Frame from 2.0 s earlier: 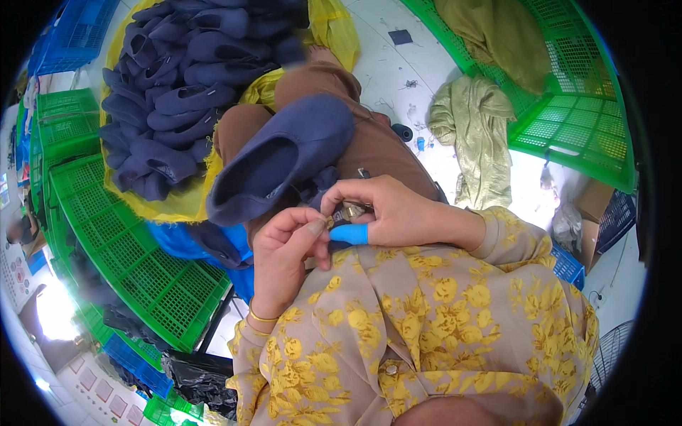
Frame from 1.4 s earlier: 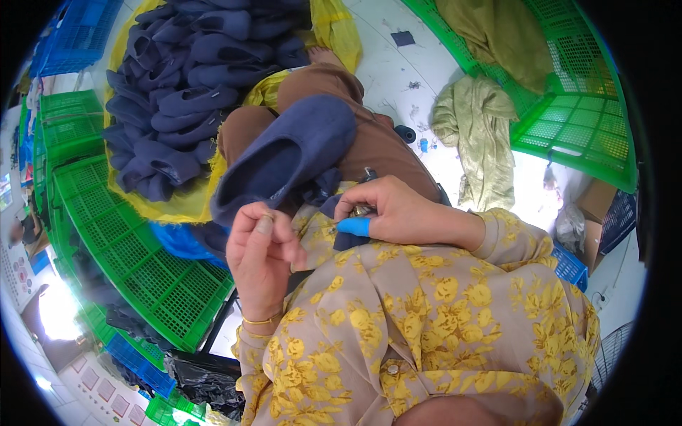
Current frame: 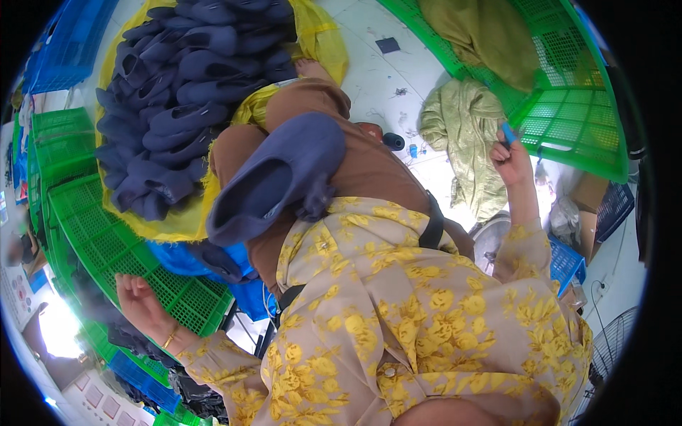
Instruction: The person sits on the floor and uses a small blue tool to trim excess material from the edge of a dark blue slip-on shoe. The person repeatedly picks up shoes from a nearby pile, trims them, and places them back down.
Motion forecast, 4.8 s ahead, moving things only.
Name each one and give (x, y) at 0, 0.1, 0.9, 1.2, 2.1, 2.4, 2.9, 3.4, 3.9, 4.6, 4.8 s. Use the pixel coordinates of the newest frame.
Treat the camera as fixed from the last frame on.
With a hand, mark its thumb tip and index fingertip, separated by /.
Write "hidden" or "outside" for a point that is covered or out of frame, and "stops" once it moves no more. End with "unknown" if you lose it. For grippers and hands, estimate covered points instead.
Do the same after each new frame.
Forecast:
dark blue fabric bow with silver buckle: (317, 200) (315, 204) (335, 211) (335, 211) (345, 207) (312, 199) (208, 226) (291, 198) (334, 151) (320, 184) (320, 182)
small black thread snips: (505, 146) (510, 156) (521, 159) (529, 152) (546, 136) (570, 128) (557, 129) (537, 132) (369, 150) (348, 160) (347, 161)
left hand: (118, 276)/(123, 288) (125, 273)/(129, 283) (142, 272)/(144, 273) (145, 267)/(145, 264) (345, 217)/(337, 217) (311, 215)/(304, 211) (202, 241)/(200, 238) (290, 211)/(288, 200) (278, 185)/(270, 176) (297, 185)/(304, 186) (298, 187)/(304, 187)
right hand: (505, 128)/(499, 121) (511, 141)/(506, 134) (518, 143)/(513, 136) (526, 141)/(520, 133) (544, 121)/(543, 122) (572, 114)/(571, 114) unknown

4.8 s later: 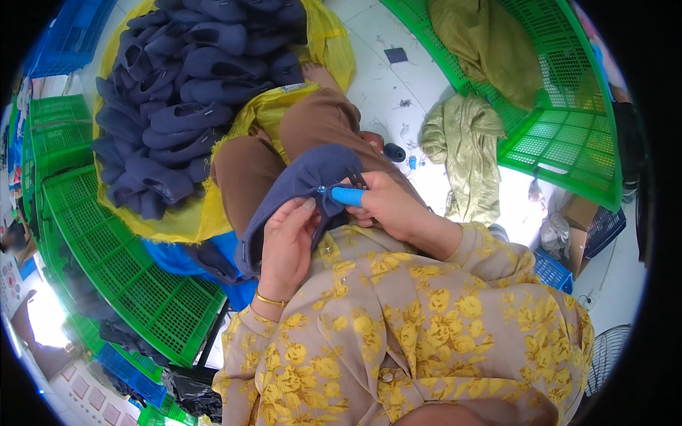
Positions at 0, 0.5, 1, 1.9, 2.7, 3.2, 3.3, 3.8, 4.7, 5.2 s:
dark blue fabric bow with silver buckle: (322, 192) (318, 191) (316, 196) (296, 201) (297, 212) (297, 212) (296, 212) (295, 210) (293, 209) (301, 208)
small black thread snips: (357, 181) (355, 187) (345, 195) (340, 200) (368, 208) (352, 213) (352, 214) (344, 212) (341, 213) (349, 200)
right hand: (334, 193)/(340, 197) (334, 194)/(333, 204) (331, 203)/(328, 208) (329, 207)/(330, 210) (349, 208)/(347, 201) (342, 220)/(335, 213) (342, 220)/(335, 213) (339, 217)/(330, 206) (341, 216)/(327, 203) (334, 211)/(330, 190)

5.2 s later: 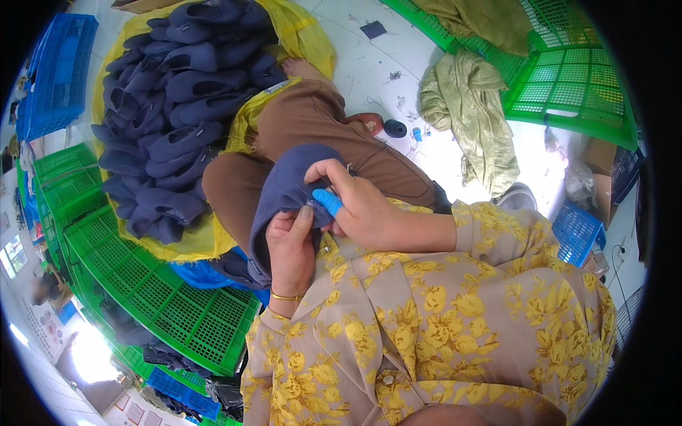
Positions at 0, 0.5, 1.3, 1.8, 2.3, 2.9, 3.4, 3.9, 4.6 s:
dark blue slip-on shoe: (286, 194) (278, 205) (280, 233) (284, 228) (280, 227) stops
dark blue fabric bow with silver buckle: (309, 203) (312, 205) (295, 241) (300, 234) (305, 236) (306, 234) (309, 231) (317, 227) (328, 224)
small black thread snips: (340, 190) (349, 138) (366, 138) (377, 138) (343, 193) (338, 196) (343, 192) (342, 197) (344, 207)
left hand: (305, 209)/(311, 198) (311, 213)/(314, 203) (294, 245)/(294, 236) (298, 236)/(303, 218) (302, 238)/(307, 223) (304, 237)/(308, 225) (307, 236)/(309, 226) (320, 233)/(315, 235) (310, 231)/(318, 228)
right hand: (325, 204)/(318, 183) (308, 162)/(305, 155) (524, 162)/(522, 156) (380, 165)/(352, 154) (345, 236)/(332, 231) (346, 239)/(336, 230) (345, 236)/(338, 230) (348, 240)/(342, 233) (349, 209)/(326, 208)

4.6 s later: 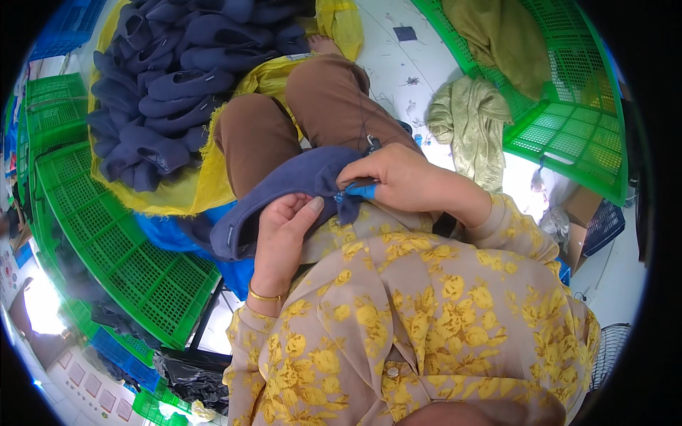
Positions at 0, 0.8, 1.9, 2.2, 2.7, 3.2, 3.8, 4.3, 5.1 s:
dark blue slip-on shoe: (282, 190) (282, 188) (273, 192) (266, 203) (228, 170) (256, 157) (275, 154) (286, 154) (295, 150)
dark blue fabric bow with silver buckle: (338, 197) (337, 195) (343, 205) (345, 208) (265, 220) (284, 218) (307, 216) (306, 221) (313, 226)
small black thread snips: (360, 183) (358, 180) (333, 167) (313, 133) (513, 15) hidden (341, 183) (347, 181) (352, 219)
left hand: (318, 200)/(325, 199) (321, 197)/(330, 189) (321, 200)/(327, 185) (333, 201)/(331, 203) (261, 229)/(240, 214) (286, 219)/(284, 209) (301, 228)/(296, 216) (304, 231)/(291, 219) (307, 233)/(299, 226)
right hand: (364, 187)/(341, 180) (354, 191)/(347, 174) (333, 205)/(318, 206) (281, 166)/(263, 154) outside (538, 18)/(535, 3) (316, 205)/(338, 204) (336, 190)/(327, 179) (363, 220)/(332, 218)

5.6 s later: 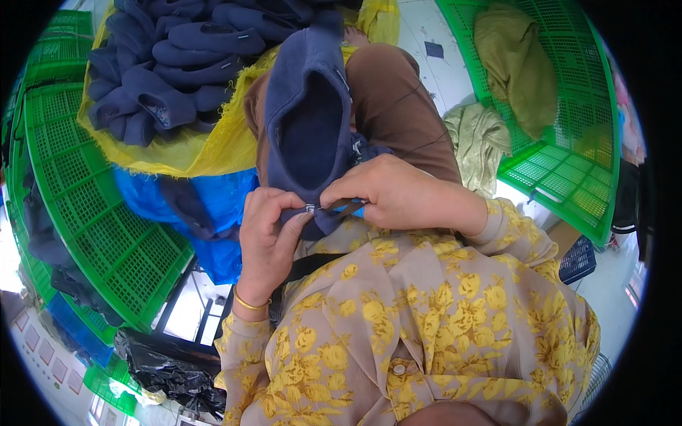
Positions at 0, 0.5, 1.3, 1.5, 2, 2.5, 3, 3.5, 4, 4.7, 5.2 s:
dark blue fabric bow with silver buckle: (310, 210) (310, 208) (314, 206) (315, 204) (312, 199) (309, 194) (310, 193) (308, 192) (307, 198) (312, 186) (313, 186)
small black thread snips: (350, 206) (353, 205) (337, 207) (336, 204) (342, 172) (348, 188) (337, 191) (329, 187) (315, 191) (350, 173) (338, 195)
left hand: (305, 217)/(299, 207) (305, 217)/(300, 207) (307, 213)/(303, 204) (307, 211)/(306, 201) (305, 202)/(302, 192) stops
right hand: (359, 205)/(327, 201) (357, 203)/(328, 201) (346, 207)/(328, 195) (340, 210)/(316, 192) (326, 208)/(310, 210) (353, 193)/(333, 181) (351, 197)/(334, 187) (343, 183)/(315, 176) (332, 188)/(302, 180) (337, 185)/(324, 177) (356, 195)/(329, 186)

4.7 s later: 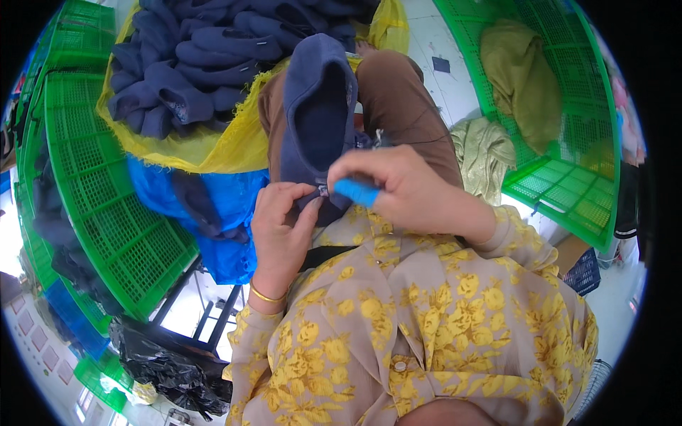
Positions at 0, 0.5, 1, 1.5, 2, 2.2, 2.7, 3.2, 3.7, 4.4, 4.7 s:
dark blue slip-on shoe: (319, 124) (318, 125) (317, 125) (319, 124) (310, 123) (309, 123) (311, 121) (322, 118) (341, 122) (324, 190) (328, 183)
dark blue fabric bow with silver buckle: (323, 191) (324, 191) (323, 190) (323, 191) (318, 190) (315, 189) (318, 191) hidden hidden (357, 158) (356, 164)
small black thread snips: (361, 179) (347, 201) (344, 200) (348, 200) (338, 204) (337, 200) (336, 195) (349, 151) (356, 151) (383, 173) (367, 179)
left hand: (315, 201)/(308, 190) (314, 204)/(309, 195) (313, 203)/(307, 194) (313, 210)/(311, 197) (311, 211)/(311, 200) (310, 211)/(308, 199) (313, 212)/(314, 201) (318, 215)/(324, 205) (308, 179)/(323, 151) (321, 162)/(320, 166) (368, 105)/(366, 95)
right hand: (348, 190)/(336, 182) (365, 202)/(340, 192) (361, 204)/(341, 194) (355, 208)/(347, 195) (346, 207)/(335, 191) (343, 201)/(333, 189) (336, 201)/(322, 178) (332, 191)/(317, 188) (325, 160)/(320, 158) (372, 215)/(342, 188) (358, 222)/(336, 205)

